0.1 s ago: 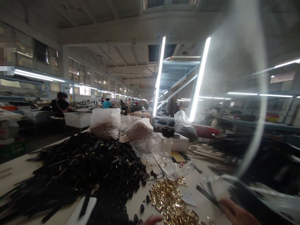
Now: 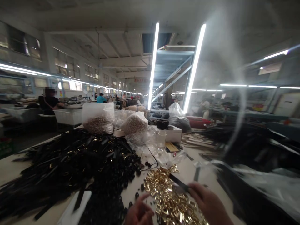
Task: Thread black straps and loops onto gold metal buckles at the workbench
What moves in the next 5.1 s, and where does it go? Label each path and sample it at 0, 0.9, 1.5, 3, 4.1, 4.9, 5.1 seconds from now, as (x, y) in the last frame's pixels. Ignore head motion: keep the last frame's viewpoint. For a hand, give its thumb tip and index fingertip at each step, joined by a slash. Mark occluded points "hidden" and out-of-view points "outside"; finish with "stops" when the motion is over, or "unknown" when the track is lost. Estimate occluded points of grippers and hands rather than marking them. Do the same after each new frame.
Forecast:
black strap: (184, 186) (162, 223) outside outside (184, 220) stops
small black loop: hidden hidden hidden hidden hidden (148, 188) (151, 199)
left hand: (146, 200)/(146, 190) (151, 208)/(147, 198) (154, 213)/(150, 201) (156, 217)/outside (136, 186)/(136, 187) (149, 190)/(148, 187) (152, 202)/(148, 196)
right hand: (191, 189)/(188, 190) outside/(162, 221) outside/(160, 224) outside/(160, 222) (169, 210)/(173, 219) stops

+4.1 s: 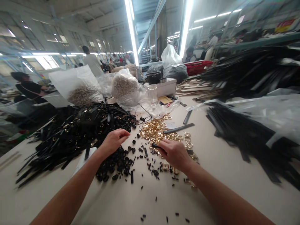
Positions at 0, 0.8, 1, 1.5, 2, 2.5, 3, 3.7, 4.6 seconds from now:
black strap: (170, 149) (171, 149) (171, 149) (167, 151) (166, 151) (169, 153) (168, 153) (169, 152) (178, 139)
small black loop: hidden (140, 136) (141, 143) (147, 147) (148, 149) (150, 153) (151, 150) (151, 150) hidden
left hand: (128, 137)/(130, 138) (141, 137)/(140, 135) (141, 144)/(139, 141) (146, 148)/(145, 144) (149, 149)/(146, 147) (149, 151)/(149, 151) (151, 151)/(148, 149) (150, 151)/(149, 151) (144, 151)/(147, 148)
right hand: (157, 146)/(162, 150) (157, 146)/(161, 148) (157, 147)/(160, 149) (155, 149)/(159, 150) (153, 150)/(158, 152) (154, 152)/(159, 154) (152, 152)/(156, 150) (155, 152)/(158, 154) (167, 137)/(168, 138)

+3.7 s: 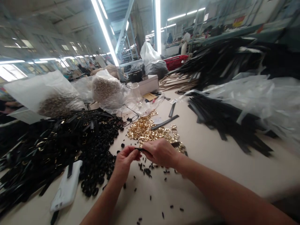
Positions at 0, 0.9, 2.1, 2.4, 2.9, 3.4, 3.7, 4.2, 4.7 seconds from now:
black strap: (157, 148) (165, 133) (163, 135) (163, 136) (166, 134) (166, 134) (165, 134) (157, 143) (148, 146)
gold metal buckle: hidden hidden hidden hidden hidden hidden (148, 147) (132, 148) (140, 150)
left hand: (138, 151)/(138, 151) (133, 152)/(136, 148) (117, 187)/(117, 175) (105, 176)/(107, 169) (135, 152)/(136, 150) (153, 151)/(154, 151) (147, 149)/(149, 153) (132, 146)/(129, 144) (139, 150)/(136, 146)
right hand: (144, 151)/(147, 152) (154, 133)/(156, 134) (152, 135)/(155, 136) (152, 135)/(155, 136) (155, 132)/(157, 134) (154, 133)/(156, 134) (154, 134)/(156, 135) (147, 143)/(152, 145) (142, 149)/(143, 150)

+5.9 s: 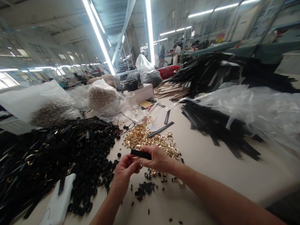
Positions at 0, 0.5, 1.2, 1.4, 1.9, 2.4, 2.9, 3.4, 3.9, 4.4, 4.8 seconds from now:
gold metal buckle: (138, 159) (136, 161) (141, 162) (141, 162) (139, 161) (138, 162) (139, 164) (140, 163) (130, 156) (134, 158) (136, 159)
left hand: (138, 161)/(137, 157) (141, 164)/(133, 149) (138, 166)/(141, 164) (138, 168)/(141, 163) (136, 164)/(140, 162) (135, 166)/(140, 165) (138, 171)/(144, 170) (136, 168)/(139, 165) (127, 156)/(126, 156) (131, 160)/(130, 159) (133, 160)/(132, 159)
right hand: (139, 162)/(141, 160) (139, 162)/(143, 162) (143, 158)/(144, 159) (143, 159)/(144, 159) (142, 163)/(142, 162) (141, 165)/(140, 164) (144, 166)/(141, 165) (141, 159)/(143, 161) (140, 155)/(145, 159) (139, 160)/(143, 161) (140, 160)/(144, 164)

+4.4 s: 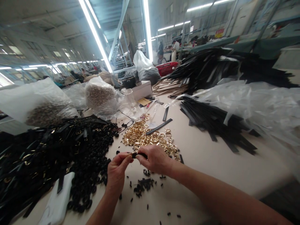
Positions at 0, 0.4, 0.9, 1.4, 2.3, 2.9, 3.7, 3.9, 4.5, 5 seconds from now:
black strap: (144, 156) (139, 156) (134, 156) (137, 157) (140, 158) (132, 151) (134, 133) (134, 131) (132, 135) (129, 139)
gold metal buckle: (133, 155) (134, 156) (136, 156) (135, 157) (135, 158) (131, 153) (137, 150) (140, 150) (140, 150) (138, 153)
small black loop: hidden hidden hidden hidden hidden hidden hidden hidden (120, 152) (132, 153)
left hand: (130, 157)/(129, 156) (132, 157)/(131, 157) (134, 157)/(129, 150) (133, 156)/(131, 156) (135, 163)/(135, 157) (131, 156)/(131, 156) (131, 155)/(131, 153) (105, 147)/(105, 145) (122, 152)/(120, 154) (131, 155)/(131, 155)
right hand: (138, 157)/(142, 158) (139, 157)/(142, 161) (137, 158)/(139, 164) (138, 159)/(140, 162) (138, 162)/(141, 165) (136, 156)/(141, 154) (135, 150)/(134, 152) (137, 148)/(138, 150) (137, 151)/(140, 153) (136, 154)/(138, 157)

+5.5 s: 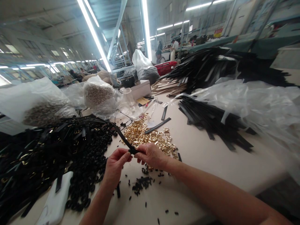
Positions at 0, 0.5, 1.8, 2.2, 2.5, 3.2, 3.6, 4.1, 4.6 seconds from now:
black strap: (126, 141) (125, 146) (127, 147) (126, 147) (126, 148) (125, 149) (126, 147) (125, 146) (126, 145)
left hand: (129, 153)/(128, 154) (134, 161)/(132, 157) (131, 158)/(133, 156) (133, 157)/(132, 156) (134, 160)/(135, 158) (135, 159)/(135, 158) (134, 158)/(134, 156) (135, 159)/(135, 155) (132, 156)/(131, 158)
right hand: (135, 156)/(135, 159) (138, 160)/(138, 163) (139, 160)/(140, 160) (138, 159)/(140, 162) (139, 158)/(141, 160) (139, 157)/(140, 157) (139, 159)/(139, 162) (139, 160)/(138, 162) (137, 151)/(138, 157)

